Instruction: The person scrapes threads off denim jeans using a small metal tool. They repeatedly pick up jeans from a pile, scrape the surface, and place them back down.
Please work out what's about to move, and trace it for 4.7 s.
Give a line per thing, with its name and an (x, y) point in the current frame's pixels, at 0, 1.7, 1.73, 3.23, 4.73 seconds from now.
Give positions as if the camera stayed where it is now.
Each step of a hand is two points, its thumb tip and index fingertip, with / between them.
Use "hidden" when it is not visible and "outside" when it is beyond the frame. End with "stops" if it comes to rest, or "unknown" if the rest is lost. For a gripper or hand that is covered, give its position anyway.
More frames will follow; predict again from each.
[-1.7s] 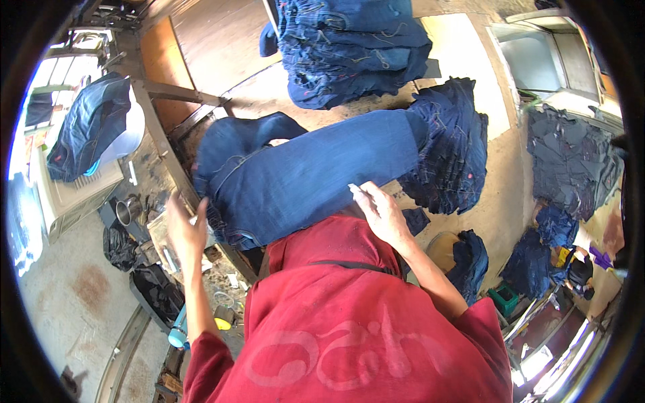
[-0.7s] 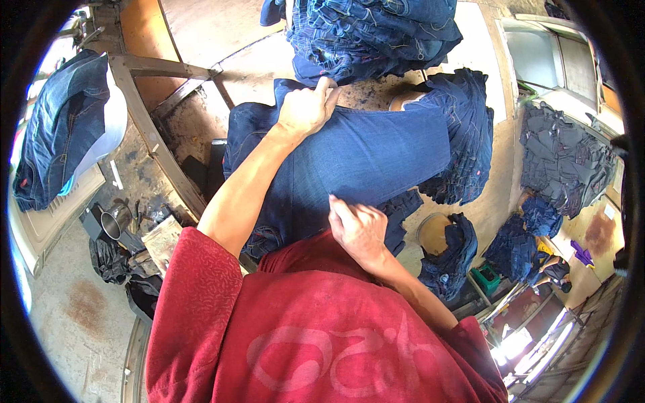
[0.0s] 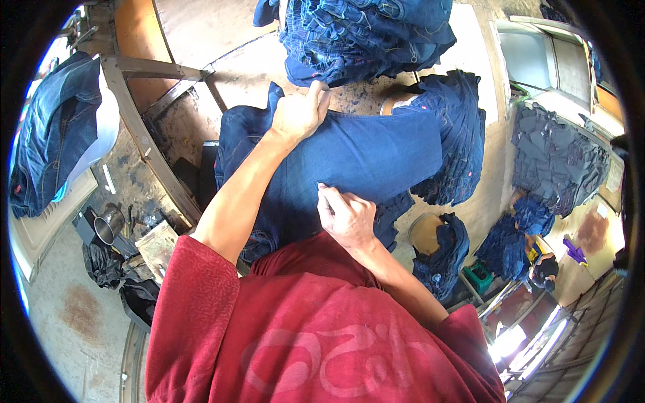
blue denim jeans: (335, 161) (333, 167) (333, 165) (325, 168) (327, 173)
small metal scraper tool: (321, 186) (342, 192) (348, 189) (336, 197) (365, 200)
left hand: (329, 95)/(321, 90) (329, 102)/(320, 93) (328, 103)/(318, 94) (322, 233)/(312, 183) (326, 213)/(325, 219)
right hand: (326, 201)/(324, 194) (345, 194)/(346, 193) (351, 192)/(352, 187) (326, 205)/(330, 196) (352, 202)/(363, 208)

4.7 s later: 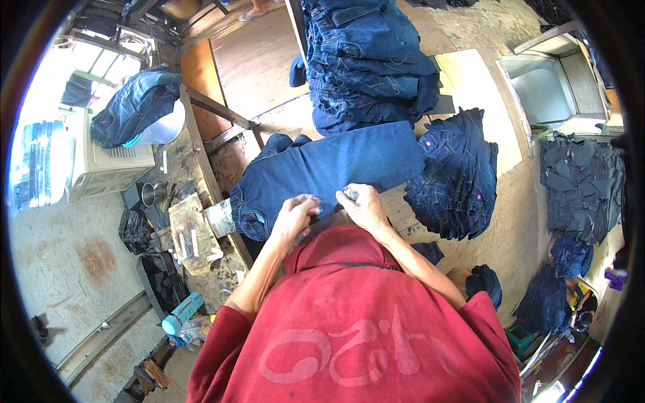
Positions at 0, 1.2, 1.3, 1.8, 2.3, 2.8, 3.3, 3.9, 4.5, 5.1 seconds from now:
blue denim jeans: (321, 173) (321, 171) (320, 171) (324, 182) (370, 166) (505, 55) (369, 43) stops
blue denim jeans: (470, 173) (470, 173) (470, 173) (470, 173) (470, 173) (470, 173) (470, 173) (483, 171) (462, 145) (324, 177)
small metal scraper tool: (350, 193) (335, 191) (321, 201) (436, 170) (535, 159) (598, 154) (501, 159) (496, 197) (447, 161) (430, 175)
left hand: (315, 199)/(314, 206) (303, 227)/(307, 188) (303, 228)/(307, 188) (241, 170)/(232, 181) (313, 170)/(319, 167) outside (326, 46)/(327, 23) (385, 83)/(383, 74) (435, 122)/(441, 125) (243, 167)/(244, 163)
right hand: (337, 193)/(349, 202) (331, 191)/(339, 191) (324, 198)/(333, 198) (424, 161)/(425, 175) (481, 158)/(478, 174) (610, 143)/(606, 152) (492, 159)/(498, 165) (488, 196)/(495, 197) (434, 177)/(454, 160) (424, 176)/(403, 186)

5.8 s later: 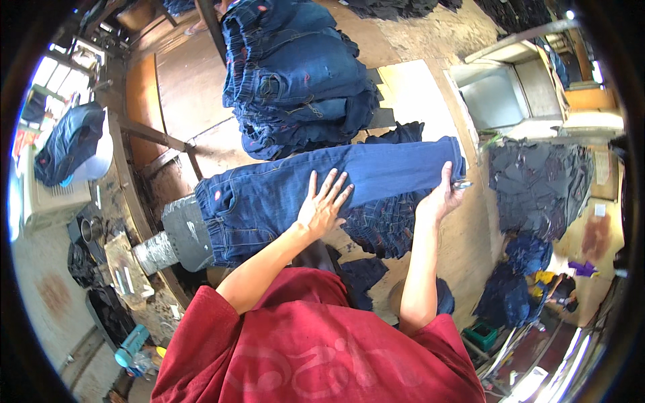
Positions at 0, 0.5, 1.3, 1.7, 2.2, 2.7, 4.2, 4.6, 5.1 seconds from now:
blue denim jeans: (312, 191) (287, 194) (261, 210) (259, 211) (263, 206) (260, 205) (264, 212) stops
small metal scraper tool: (461, 184) (229, 219) (327, 201) (278, 193) (280, 191) (279, 180) (284, 184) (285, 185) (294, 191)
left hand: (343, 220)/(350, 185) (353, 222)/(347, 205) (262, 196)/(235, 166) (305, 166)/(280, 163) (299, 149)/(297, 136) stops
right hand: (444, 161)/(447, 169) (236, 214)/(218, 205) (330, 206)/(334, 196) (280, 204)/(279, 193) (280, 203)/(280, 191) (281, 186)/(280, 182) (285, 191)/(284, 190) (286, 192)/(287, 193) (295, 192)/(294, 187)

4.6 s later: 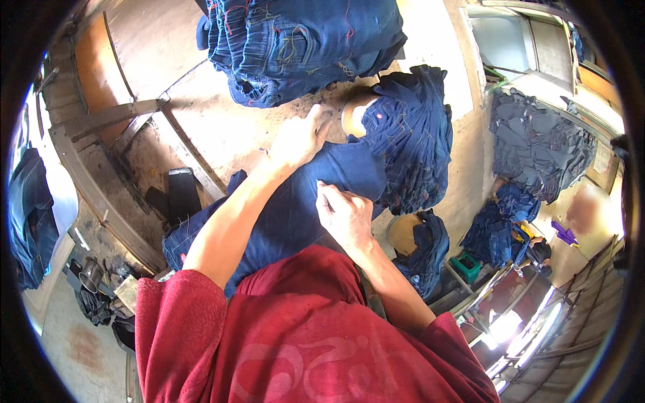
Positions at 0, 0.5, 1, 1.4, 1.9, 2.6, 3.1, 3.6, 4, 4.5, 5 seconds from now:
blue denim jeans: (292, 210) (293, 208) (276, 217) (267, 230) (268, 219) stops
small metal scraper tool: (319, 183) (332, 192) (398, 171) (397, 154) (234, 229) (237, 228) (242, 234) (244, 238) (245, 234) (249, 239) (250, 232)
left hand: (329, 123)/(323, 109) (331, 121)/(324, 106) (220, 222)/(203, 201) (234, 218)/(224, 198) (233, 219)/(221, 207) (233, 217)/(223, 208) (233, 215)/(223, 206) (230, 210)/(221, 208) (229, 207)/(215, 211) stops
right hand: (322, 193)/(324, 195) (333, 193)/(332, 186) (386, 163)/(383, 166) (385, 161)/(391, 160) (241, 239)/(239, 238) (242, 241)/(240, 235) (244, 240)/(243, 240) (249, 246)/(245, 241) (249, 247)/(247, 243) (251, 246)/(250, 244) (253, 245)/(251, 237)

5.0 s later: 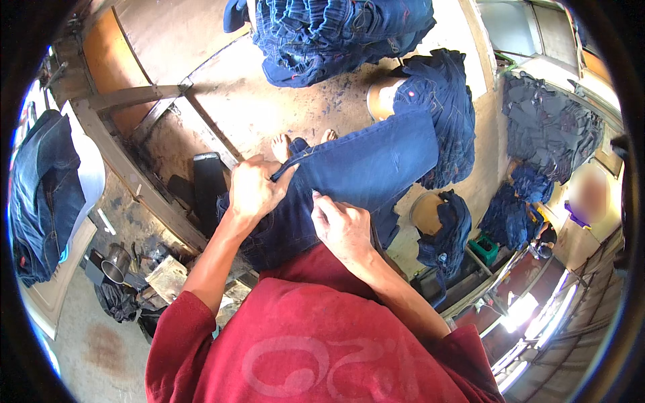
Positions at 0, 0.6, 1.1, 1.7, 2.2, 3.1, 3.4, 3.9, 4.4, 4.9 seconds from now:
blue denim jeans: (338, 179) (339, 182) (334, 185) (334, 190) (337, 190) (336, 184) (332, 182) (328, 182) (322, 192) (321, 196)
small metal scraper tool: (315, 194) (329, 202) (391, 195) (376, 218) (366, 241) (343, 241) (325, 240) (336, 226) (332, 228) (329, 228)
left hand: (292, 169)/(275, 175) (272, 194)/(237, 179) (274, 247)/(274, 226) (298, 247)/(304, 230) (293, 247)/(301, 240) (298, 251)/(301, 230) (303, 250)/(301, 219) (298, 248)/(296, 217) (299, 255)/(300, 223) (301, 258)/(295, 218)
right hand: (318, 209)/(317, 200) (333, 205)/(333, 199) (390, 199)/(386, 191) (375, 221)/(369, 210) (365, 242)/(367, 240) (344, 243)/(354, 242) (333, 233)/(345, 232) (342, 227)/(351, 218) (337, 235)/(343, 225) (335, 236)/(339, 221)

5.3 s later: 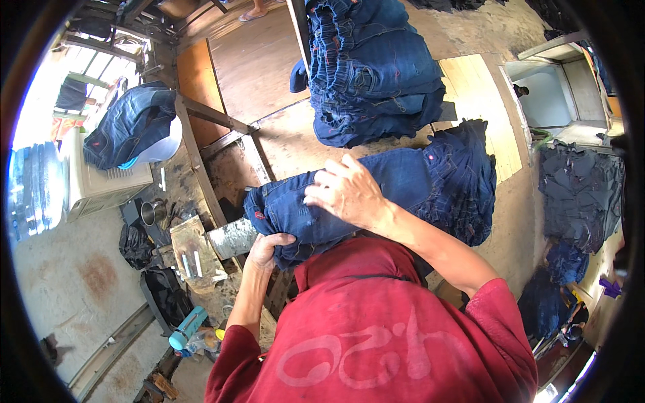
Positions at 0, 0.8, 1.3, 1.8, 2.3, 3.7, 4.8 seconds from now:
blue denim jeans: (317, 207) (321, 206) (341, 198) (347, 192) (342, 191) stops
small metal scraper tool: (306, 200) (303, 193) (409, 158) (398, 192) (400, 197) (399, 206) hidden
left hand: (287, 243)/(292, 211) (286, 242)/(288, 210) (267, 203)/(247, 207) (348, 194)/(344, 192) (376, 189)/(374, 189) (373, 195)/(372, 198) (256, 185)/(248, 177)
right hand: (310, 203)/(316, 194) (307, 200)/(311, 193) (396, 164)/(407, 158) (396, 187)/(398, 184) (395, 193)/(397, 189) (397, 200)/(397, 196) (425, 185)/(416, 195)

